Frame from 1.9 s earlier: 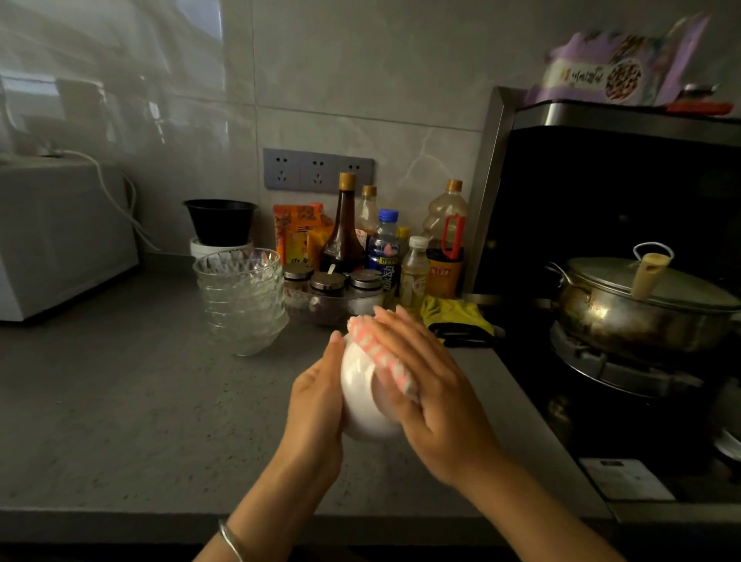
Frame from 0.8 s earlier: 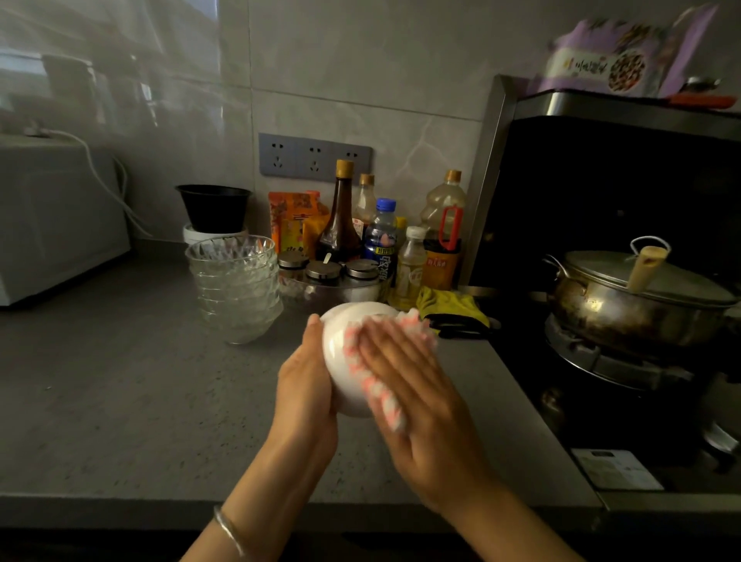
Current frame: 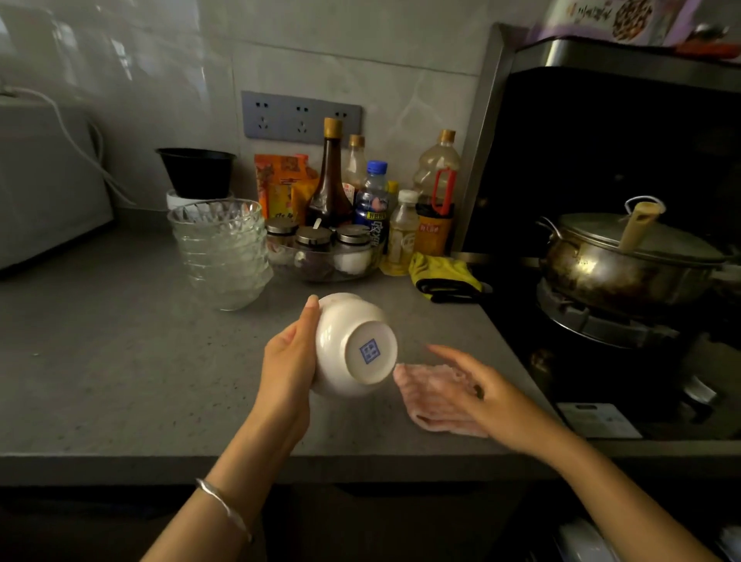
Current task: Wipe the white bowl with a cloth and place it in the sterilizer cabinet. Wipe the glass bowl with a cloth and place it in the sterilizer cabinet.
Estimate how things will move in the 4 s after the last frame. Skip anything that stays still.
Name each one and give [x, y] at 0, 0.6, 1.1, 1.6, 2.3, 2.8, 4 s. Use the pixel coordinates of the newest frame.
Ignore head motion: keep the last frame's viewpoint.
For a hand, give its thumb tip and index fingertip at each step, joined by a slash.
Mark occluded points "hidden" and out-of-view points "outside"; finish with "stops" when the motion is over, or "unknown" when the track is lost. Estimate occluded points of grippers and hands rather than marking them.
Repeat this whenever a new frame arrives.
white ceramic bowl: [353, 345] [711, 514] outside outside [680, 553] [672, 556] outside
left hand: [316, 296]/[343, 314] [731, 458]/[710, 485] outside outside/[689, 521] outside/[642, 541] outside/[655, 547] outside
right hand: [429, 382]/[422, 341] outside/[702, 462] outside outside/[738, 536] [682, 531]/[663, 532] [672, 554]/[655, 549] outside

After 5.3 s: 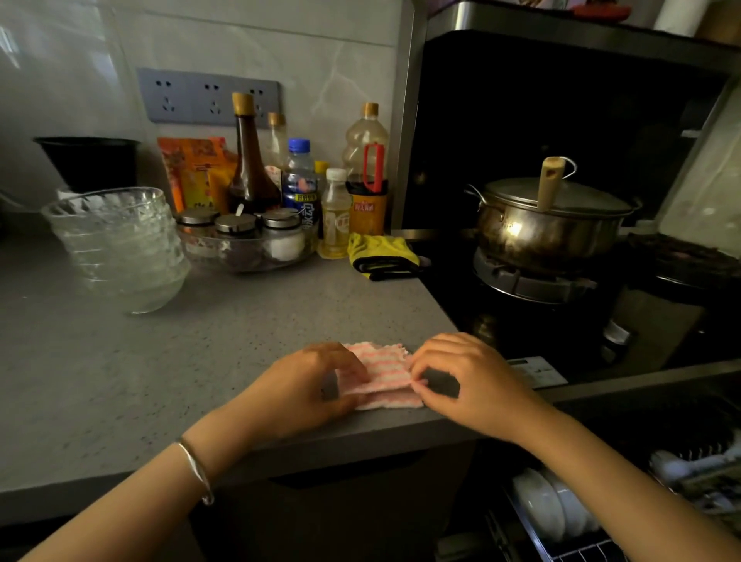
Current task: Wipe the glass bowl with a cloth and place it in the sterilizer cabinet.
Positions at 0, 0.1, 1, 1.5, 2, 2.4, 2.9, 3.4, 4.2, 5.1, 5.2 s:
pink and white striped cloth: [381, 375] [381, 376] [329, 317] [249, 291] [182, 252] [201, 255] [301, 212] [245, 252] [223, 265] [274, 270] [275, 272]
patterned clear glass bowl: [112, 220] [112, 220] [112, 220] [112, 220] [120, 215] [107, 190] [203, 256] [257, 298] [250, 301] [252, 310] [254, 308]
left hand: [368, 396]/[376, 375] [367, 401]/[375, 379] [319, 287]/[340, 315] [261, 244]/[279, 237] [141, 214]/[130, 202] [110, 189]/[109, 190] [113, 213]/[179, 244] [188, 227]/[210, 293] [175, 233]/[204, 292] [177, 256]/[226, 300] [175, 250]/[221, 288]
right hand: [410, 382]/[412, 384] [410, 402]/[416, 402] [345, 339]/[351, 343] [303, 220]/[236, 261] [210, 218]/[174, 239] [224, 220]/[200, 234] [335, 173]/[307, 165] [247, 251]/[260, 196] [245, 277]/[234, 218] [278, 231]/[267, 280] [270, 217]/[285, 282]

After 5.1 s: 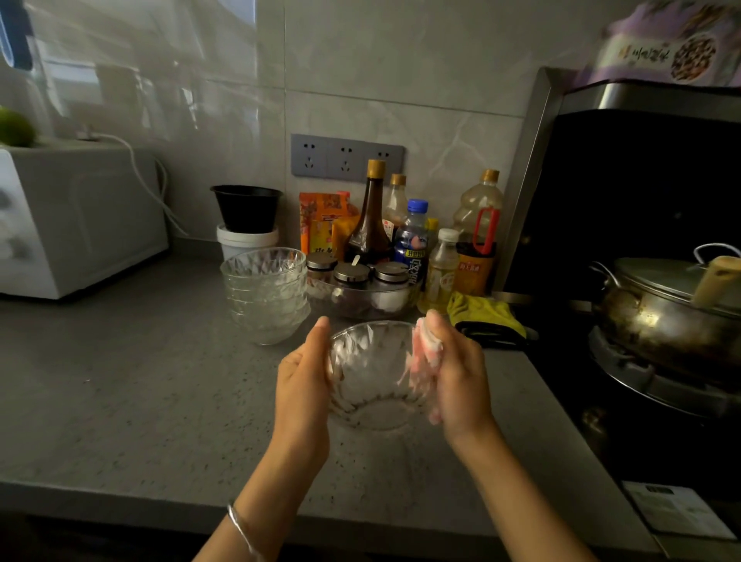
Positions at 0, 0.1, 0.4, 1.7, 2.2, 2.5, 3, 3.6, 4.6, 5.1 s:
pink and white striped cloth: [425, 357] [423, 357] [395, 349] [385, 352] [446, 358] [431, 353] [408, 332] [405, 352] [374, 353] [378, 345]
patterned clear glass bowl: [377, 375] [379, 373] [383, 374] hidden [390, 374] [392, 385] [378, 369] [369, 374] [373, 381] [370, 372]
left hand: [327, 318]/[355, 360] [327, 313]/[355, 350] [362, 298]/[348, 366] [351, 310]/[358, 373] [336, 310]/[344, 375] [360, 306]/[348, 379] [327, 306]/[337, 374] [312, 318]/[327, 384] [339, 319]/[353, 379] [332, 312]/[339, 377]
right hand: [424, 312]/[405, 356] [419, 299]/[417, 358] [405, 305]/[383, 345] [367, 352]/[357, 296] [440, 316]/[418, 343] [433, 304]/[399, 340] [419, 306]/[399, 267] [414, 312]/[380, 318] [365, 364]/[356, 304] [366, 353]/[357, 295]

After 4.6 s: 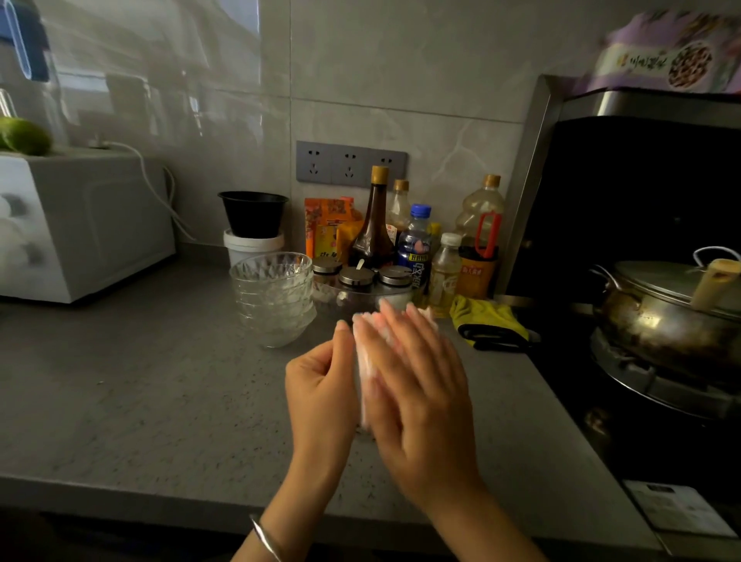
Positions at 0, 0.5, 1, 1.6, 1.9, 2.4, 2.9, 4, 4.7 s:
pink and white striped cloth: [382, 353] [386, 346] [430, 360] [405, 358] [410, 343] [418, 348] [421, 360] [429, 372] [414, 390]
patterned clear glass bowl: [382, 380] [379, 371] [382, 378] [389, 370] [378, 360] [373, 355] [386, 346] [384, 371] [395, 359]
left hand: [347, 321]/[361, 379] [341, 315]/[348, 377] [329, 323]/[361, 347] [354, 307]/[370, 359] [328, 304]/[346, 356] [322, 299]/[352, 336] [318, 307]/[353, 326] [350, 352]/[365, 300] [365, 358]/[372, 312]
right hand: [373, 364]/[364, 306] [374, 354]/[365, 298] [439, 313]/[416, 360] [372, 391]/[373, 323] [423, 342]/[418, 282] [429, 348]/[428, 289] [464, 327]/[429, 307] [412, 421]/[402, 359] [411, 411]/[390, 390]

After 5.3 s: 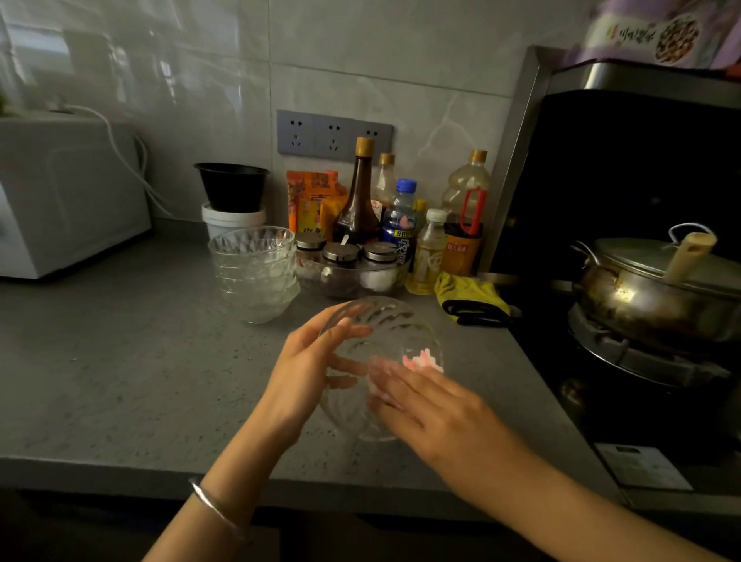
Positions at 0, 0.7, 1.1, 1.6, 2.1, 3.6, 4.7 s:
pink and white striped cloth: [411, 373] [385, 369] [421, 364] [404, 360] [401, 368] [381, 395] [377, 380]
patterned clear glass bowl: [380, 367] [406, 337] [389, 364] [364, 368] [374, 358] [369, 392] [366, 370]
left hand: [352, 314]/[372, 298] [382, 342]/[378, 292] [370, 335]/[379, 294] [346, 341]/[362, 303] [341, 324]/[363, 306] [347, 331]/[384, 332] [329, 316]/[367, 314]
right hand: [410, 417]/[372, 394] [394, 397]/[369, 369] [424, 397]/[400, 378] [413, 396]/[389, 375] [400, 396]/[379, 378] [440, 382]/[378, 370] [369, 482]/[367, 383]

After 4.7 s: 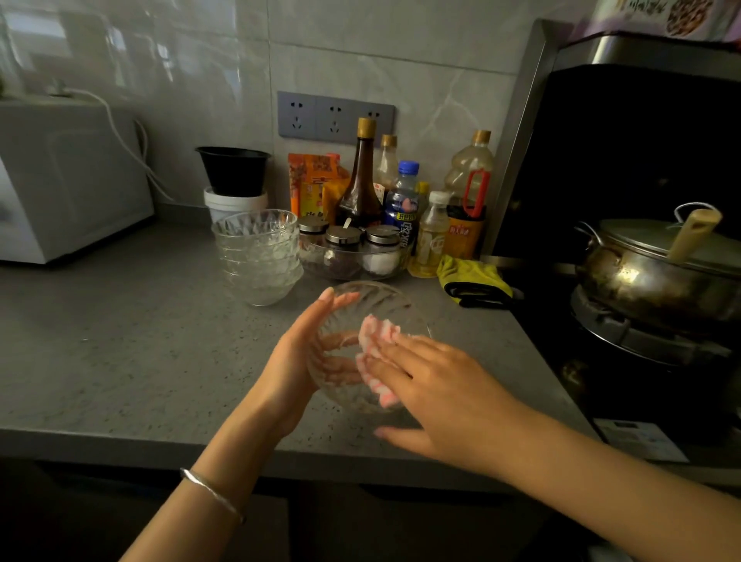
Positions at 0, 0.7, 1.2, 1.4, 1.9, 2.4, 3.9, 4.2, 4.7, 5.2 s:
pink and white striped cloth: [380, 357] [381, 323] [407, 372] [412, 359] [392, 266] [369, 314] [428, 284] [496, 375] [500, 408] [500, 408]
patterned clear glass bowl: [369, 346] [381, 347] [381, 348] [379, 358] [371, 319] [385, 310] [398, 336] [356, 330] [535, 395] outside
left hand: [332, 294]/[370, 293] [345, 299]/[378, 289] [354, 296]/[366, 265] [370, 313]/[344, 346] [333, 257]/[371, 268] [347, 283]/[372, 284] [351, 279]/[362, 310] [311, 281]/[318, 317] [545, 345]/[503, 361] outside
right hand: [373, 453]/[370, 360] [359, 418]/[357, 311] [383, 395]/[362, 363] [398, 389]/[385, 352] [390, 278]/[373, 237] [366, 351]/[358, 292] [432, 286]/[410, 255] [487, 379]/[462, 356] [621, 373]/[588, 329] outside

